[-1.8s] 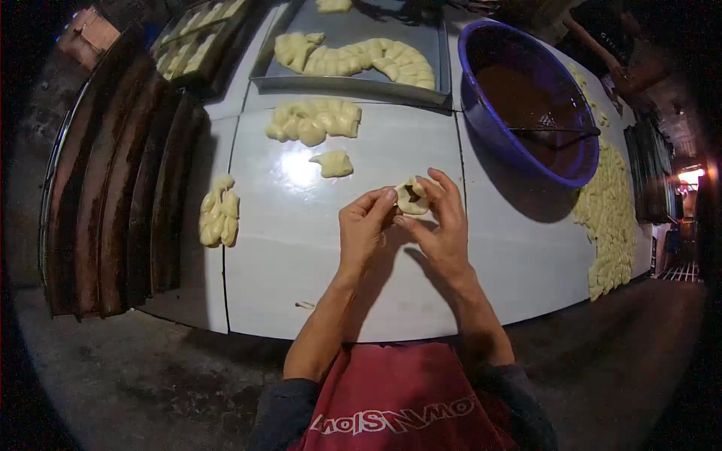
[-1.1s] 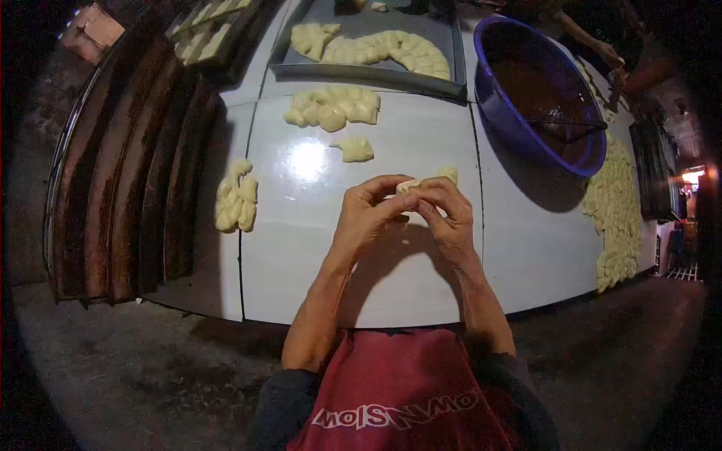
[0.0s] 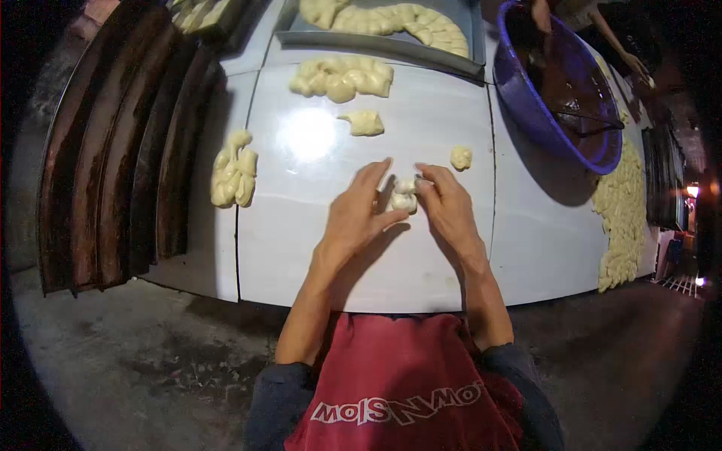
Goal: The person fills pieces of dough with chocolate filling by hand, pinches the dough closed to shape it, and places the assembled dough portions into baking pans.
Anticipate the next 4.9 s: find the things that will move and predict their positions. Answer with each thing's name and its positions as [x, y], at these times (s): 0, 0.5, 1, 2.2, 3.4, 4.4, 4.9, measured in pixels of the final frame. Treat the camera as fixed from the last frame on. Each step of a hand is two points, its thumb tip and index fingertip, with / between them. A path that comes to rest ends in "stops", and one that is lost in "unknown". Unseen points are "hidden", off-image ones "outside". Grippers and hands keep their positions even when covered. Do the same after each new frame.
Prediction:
chocolate-filled dough piece: [405, 187] [364, 213] stops
squarish pale dough piece: [364, 123] [364, 123] [368, 141] [341, 180] [468, 190] [537, 129] [564, 134]
left hand: [398, 212]/[389, 163] [357, 248]/[340, 187] [357, 153]/[345, 131] [335, 184]/[334, 181] [384, 170]/[365, 125] [486, 181]/[481, 165] [528, 149]/[523, 148]
right hand: [424, 181]/[421, 170] [376, 150]/[389, 135] [358, 137]/[359, 124] [336, 184]/[341, 185] [460, 193]/[467, 181] [539, 132]/[537, 131] [585, 114]/[576, 115]

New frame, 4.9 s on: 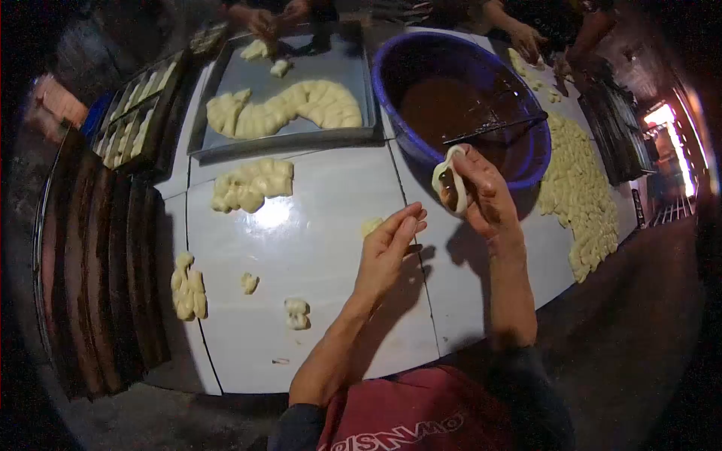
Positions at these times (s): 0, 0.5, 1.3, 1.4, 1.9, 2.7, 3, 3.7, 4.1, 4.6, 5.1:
squarish pale dough piece: [450, 182] [350, 263] [337, 285] [340, 296] [317, 315] stops
round pale dough piece: [371, 228] [371, 228] [371, 228] [371, 228] [371, 228] [372, 228] [341, 262] [335, 275] [379, 263] [441, 142] [452, 138]
left hand: [411, 216]/[417, 209] [330, 269]/[334, 258] [323, 292]/[330, 279] [326, 293]/[335, 281] [306, 305]/[314, 296] [316, 325]/[310, 304] [314, 301]/[295, 271] [315, 291]/[290, 253] [407, 275]/[378, 222] [366, 259]/[363, 241] [377, 249]/[376, 234]
right hand: [464, 151]/[456, 156] [340, 288]/[344, 253] [338, 295]/[339, 285] [337, 292]/[346, 284] [312, 323]/[316, 310] [371, 233]/[386, 219] [336, 252]/[338, 257] [328, 283]/[338, 248] [396, 237]/[384, 237] [437, 141]/[441, 139] [446, 120]/[444, 128]

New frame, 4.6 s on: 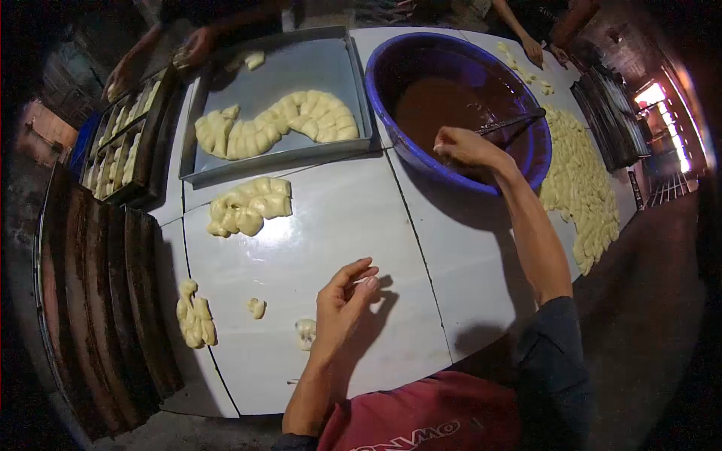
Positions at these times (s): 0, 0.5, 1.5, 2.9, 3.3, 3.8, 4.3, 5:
round pale dough piece: [440, 149] [453, 150] [316, 304] [312, 330] [319, 341] [311, 349] hidden hidden
left hand: [374, 280]/[370, 261] [386, 271]/[383, 253] [318, 291]/[322, 274] [295, 331]/[283, 303] [307, 351]/[299, 325] [318, 351]/[310, 333] [242, 347]/[223, 329] [191, 316]/[175, 304]
right hand: [437, 148]/[440, 146] [448, 130]/[446, 138] [330, 297]/[326, 287] [330, 322]/[327, 307] [336, 326]/[337, 317] [326, 352]/[320, 330] [255, 328]/[253, 303] [195, 244]/[194, 230]

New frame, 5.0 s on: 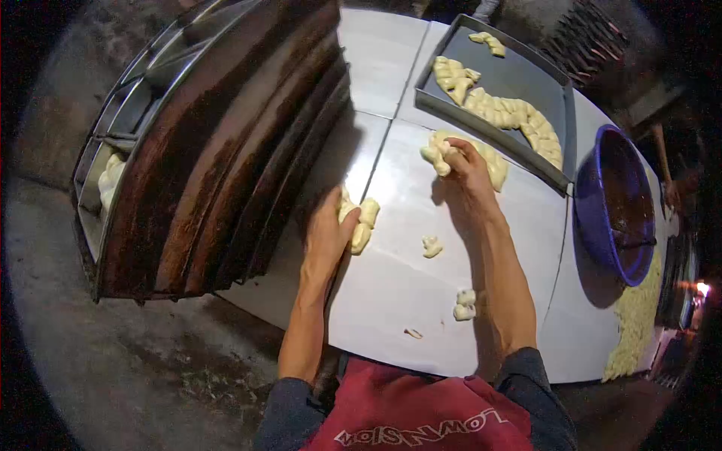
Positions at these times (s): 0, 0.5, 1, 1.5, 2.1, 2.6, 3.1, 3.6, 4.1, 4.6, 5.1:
pale dough piece: [442, 156] [483, 241] [552, 277] [599, 228] [623, 237] [560, 270] [526, 273] [532, 290] [518, 304] [495, 310] [493, 309]
left hand: [359, 212]/[340, 189] [488, 241]/[483, 234] [577, 300]/[569, 233] [547, 274]/[544, 255] [563, 285]/[560, 271] [554, 264]/[552, 264] [539, 280]/[535, 271] [539, 300]/[538, 286] [527, 308]/[527, 297] [493, 323]/[505, 285] [486, 319]/[497, 282]
right hand: [448, 156]/[443, 143] [491, 240]/[490, 229] [579, 274]/[575, 264] [603, 230]/[603, 230] [631, 227]/[626, 226] [586, 283]/[580, 265] [530, 286]/[530, 277] [535, 306]/[544, 298] [536, 299]/[538, 294] [511, 313]/[508, 308] [518, 297]/[518, 287]

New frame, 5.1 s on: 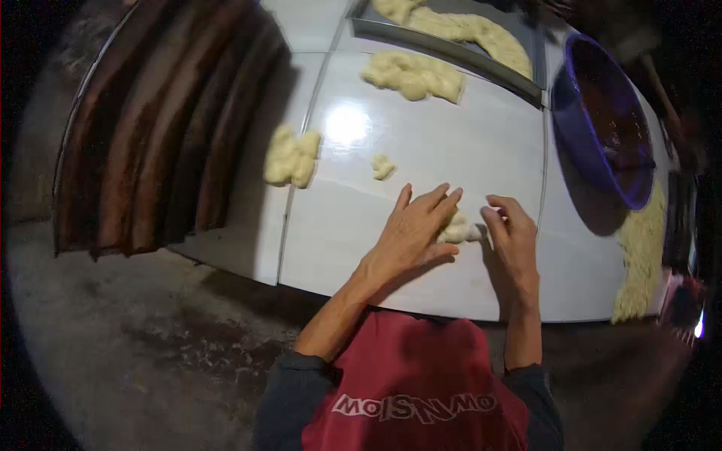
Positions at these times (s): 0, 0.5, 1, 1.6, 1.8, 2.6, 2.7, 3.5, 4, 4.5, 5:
pale dough piece: [308, 143] [300, 144] [408, 138] [553, 191] [583, 204] [613, 148] [616, 153] [502, 164] [507, 177] [489, 193] [476, 214]
left hand: [453, 241]/[457, 195] [299, 168]/[285, 148] [370, 168]/[345, 134] [565, 200]/[551, 147] [593, 221]/[573, 160] [559, 205]/[552, 188] [568, 196]/[560, 185] [507, 163]/[503, 155] [509, 178]/[509, 165] [494, 191]/[492, 185] [459, 243]/[460, 201]
right hand: [489, 211]/[489, 202] [300, 148]/[310, 132] [420, 129]/[415, 121] [541, 194]/[545, 183] [598, 192]/[592, 185] [613, 133]/[607, 136] [623, 135]/[618, 136] [506, 177]/[504, 165] [520, 183]/[523, 169] [504, 194]/[506, 182] [481, 231]/[486, 202]

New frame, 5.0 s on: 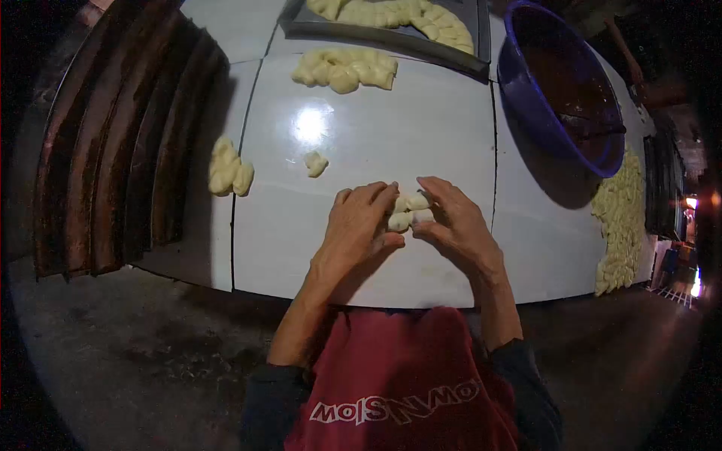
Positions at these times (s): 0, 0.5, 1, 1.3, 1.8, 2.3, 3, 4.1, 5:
pale dough piece: [243, 179] [243, 179] [246, 181] [297, 169] [417, 176] [527, 184] [542, 121] [445, 150] [449, 190]
left hand: [399, 234]/[394, 191] [345, 215]/[331, 179] [222, 188]/[221, 178] [244, 189]/[232, 173] [394, 175]/[393, 166] [551, 203]/[529, 143] [505, 185]/[497, 169] [443, 158]/[442, 147] [452, 190]/[456, 174]
right hand: [419, 220]/[423, 188] [374, 199]/[384, 172] [242, 186]/[245, 174] [287, 186]/[291, 158] [417, 178]/[416, 166] [549, 176]/[537, 168] [542, 126]/[540, 122] [447, 172]/[452, 157] [455, 173]/[462, 172]

